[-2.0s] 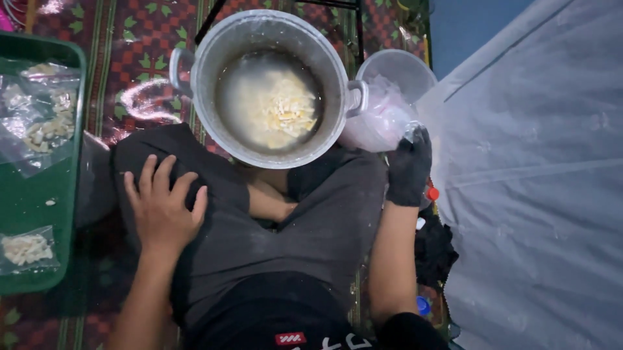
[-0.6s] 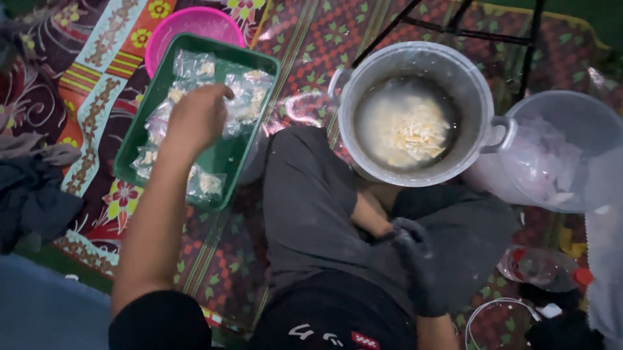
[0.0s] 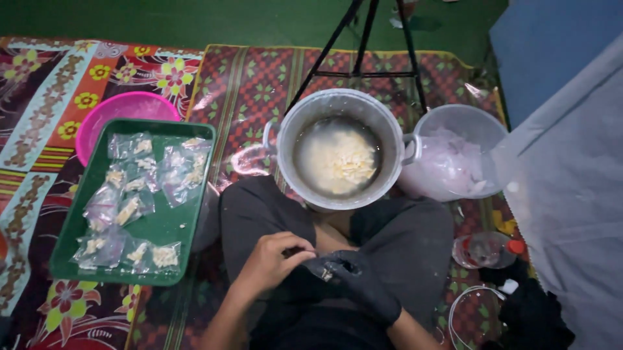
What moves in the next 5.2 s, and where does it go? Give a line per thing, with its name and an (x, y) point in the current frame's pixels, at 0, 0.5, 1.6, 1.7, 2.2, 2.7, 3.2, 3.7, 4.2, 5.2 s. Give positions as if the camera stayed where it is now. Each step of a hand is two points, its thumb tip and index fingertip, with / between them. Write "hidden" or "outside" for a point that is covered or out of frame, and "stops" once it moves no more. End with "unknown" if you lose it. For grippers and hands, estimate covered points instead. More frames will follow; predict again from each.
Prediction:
small clear zip bag: (321, 269) (320, 242) (330, 259) (330, 261) (345, 259) (376, 155) (335, 162) (443, 155) hidden hidden
small clear zip bag: (192, 176) (192, 176) (192, 176) (192, 176) (192, 176) (192, 176) (192, 176) (192, 176) (192, 176) (174, 196)
left hand: (310, 256)/(309, 252) (318, 260)/(318, 259) (325, 269)/(324, 262) (324, 266)/(323, 261) (327, 265)/(325, 258) (260, 224)/(250, 212) (258, 223)/(249, 214) (262, 220)/(255, 210) (227, 216)/(222, 210) (170, 210)/(162, 208)
right hand: (333, 271)/(325, 267) (341, 262)/(348, 252) (340, 275)/(337, 267) (342, 273)/(340, 259) (354, 261)/(358, 250) (388, 167)/(400, 163) (342, 155)/(345, 149) (475, 195)/(480, 182) (406, 227)/(404, 217) (355, 255)/(349, 241)

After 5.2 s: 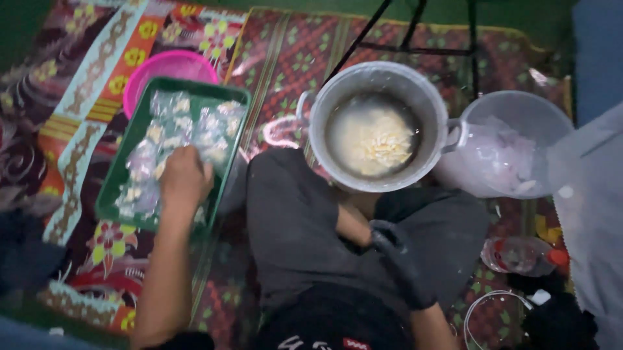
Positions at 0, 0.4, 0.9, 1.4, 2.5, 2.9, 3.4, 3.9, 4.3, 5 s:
small clear zip bag: (209, 153) (323, 209) (351, 244) (354, 247) (360, 250) (362, 247) (354, 245) (365, 256) (398, 226) (393, 128)
left hand: (204, 165)/(197, 162) (301, 212)/(296, 209) (346, 243)/(342, 239) (352, 251)/(352, 245) (355, 254)/(356, 253) (358, 248)/(352, 255) (352, 253)/(349, 246) (348, 252)/(349, 246) (337, 230)/(333, 222) (302, 201)/(297, 200)
right hand: (377, 239)/(373, 225) (338, 265)/(359, 217) (346, 269)/(354, 235) (356, 256)/(354, 252) (365, 253)/(367, 250) (366, 248)/(364, 248) (361, 257)/(360, 254) (369, 259)/(375, 246) (415, 229)/(417, 219) (401, 123)/(410, 118)

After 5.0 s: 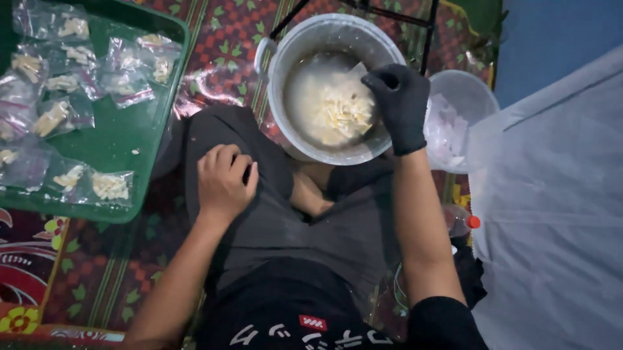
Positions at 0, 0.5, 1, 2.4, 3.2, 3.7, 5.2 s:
small clear zip bag: (128, 89) (128, 89) (128, 89) (128, 89) (135, 80) (234, 141) (318, 211)
left hand: (254, 164)/(248, 163) (253, 163)/(248, 160) (280, 152)/(280, 140) (144, 149)/(128, 124) (132, 99)/(129, 96) (231, 160)/(235, 160) (312, 211)/(315, 207)
right hand: (366, 82)/(375, 78) (382, 89)/(385, 78) (382, 99)/(382, 87) (456, 173)/(458, 176) (386, 186)/(387, 177) (315, 212)/(314, 202) (326, 217)/(331, 209)

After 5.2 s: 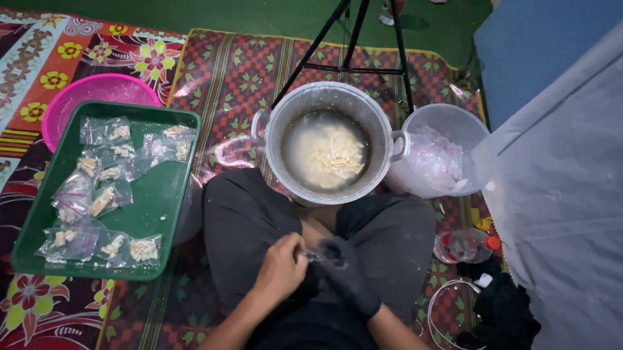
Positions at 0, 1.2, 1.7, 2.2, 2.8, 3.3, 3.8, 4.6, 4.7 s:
small clear zip bag: (311, 256) (313, 139) (339, 138) (418, 154) hidden hidden hidden hidden hidden
small clear zip bag: (105, 200) (105, 200) (105, 200) (105, 200) (94, 204) (96, 193) (302, 267) (308, 251) (313, 265)
left hand: (300, 256)/(301, 251) (247, 218)/(241, 216) (242, 219)/(236, 217) (249, 220)/(245, 216) (100, 219)/(94, 200) (91, 208)/(87, 208) (289, 265)/(293, 260) (309, 262)/(306, 258) (312, 266)/(312, 265)
right hand: (316, 260)/(321, 253) (316, 137)/(316, 127) (365, 142)/(368, 137) (425, 200)/(422, 187) (364, 235)/(360, 247) (338, 253)/(335, 248) (307, 280)/(298, 262) (327, 262)/(328, 254) (315, 270)/(319, 262)

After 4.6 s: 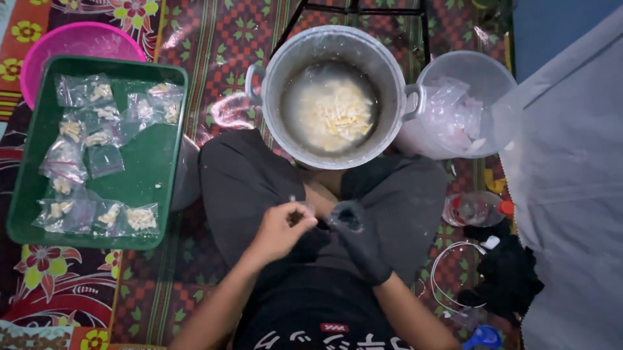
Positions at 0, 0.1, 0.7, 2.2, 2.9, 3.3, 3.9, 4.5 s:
small clear zip bag: (313, 212) (319, 226) (316, 223) (339, 96) (350, 87) (473, 106) hidden hidden
left hand: (314, 223)/(311, 219) (317, 227)/(317, 225) (309, 220)/(303, 227) (253, 183)/(244, 178) (252, 183)/(246, 182) (254, 181)/(249, 179) (129, 184)/(118, 175) (52, 161)/(53, 149)
right hand: (333, 223)/(334, 215) (321, 230)/(325, 222) (315, 232)/(324, 221) (360, 112)/(370, 105) (379, 99)/(384, 95) (470, 153)/(478, 138) (407, 183)/(402, 171) (395, 190)/(389, 177)

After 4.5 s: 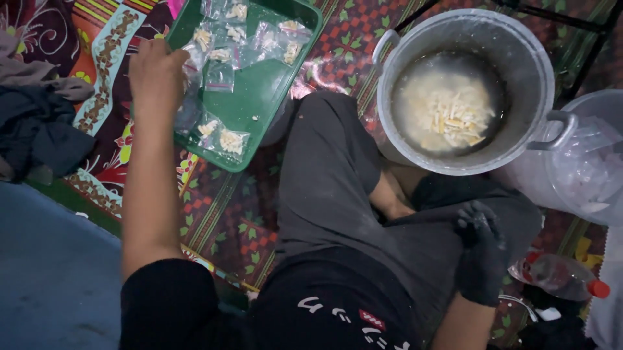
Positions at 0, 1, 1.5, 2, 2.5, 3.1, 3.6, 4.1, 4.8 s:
small clear zip bag: (199, 41) (400, 225) (395, 227) (391, 223) (397, 218) (461, 93) (509, 105) (581, 130) hidden
left hand: (179, 67)/(183, 57) (392, 222)/(392, 221) (394, 225)/(389, 229) (385, 224)/(384, 218) (386, 218)/(383, 212) (347, 153)/(341, 151) (344, 157)/(343, 152) (339, 168)/(342, 159) (206, 94)/(212, 79)
right hand: (479, 222)/(477, 206) (411, 236)/(410, 224) (408, 232)/(406, 228) (395, 236)/(398, 232) (402, 230)/(415, 216) (475, 96)/(491, 87) (542, 137)/(549, 125) (552, 212)/(561, 204) (491, 218)/(493, 204)

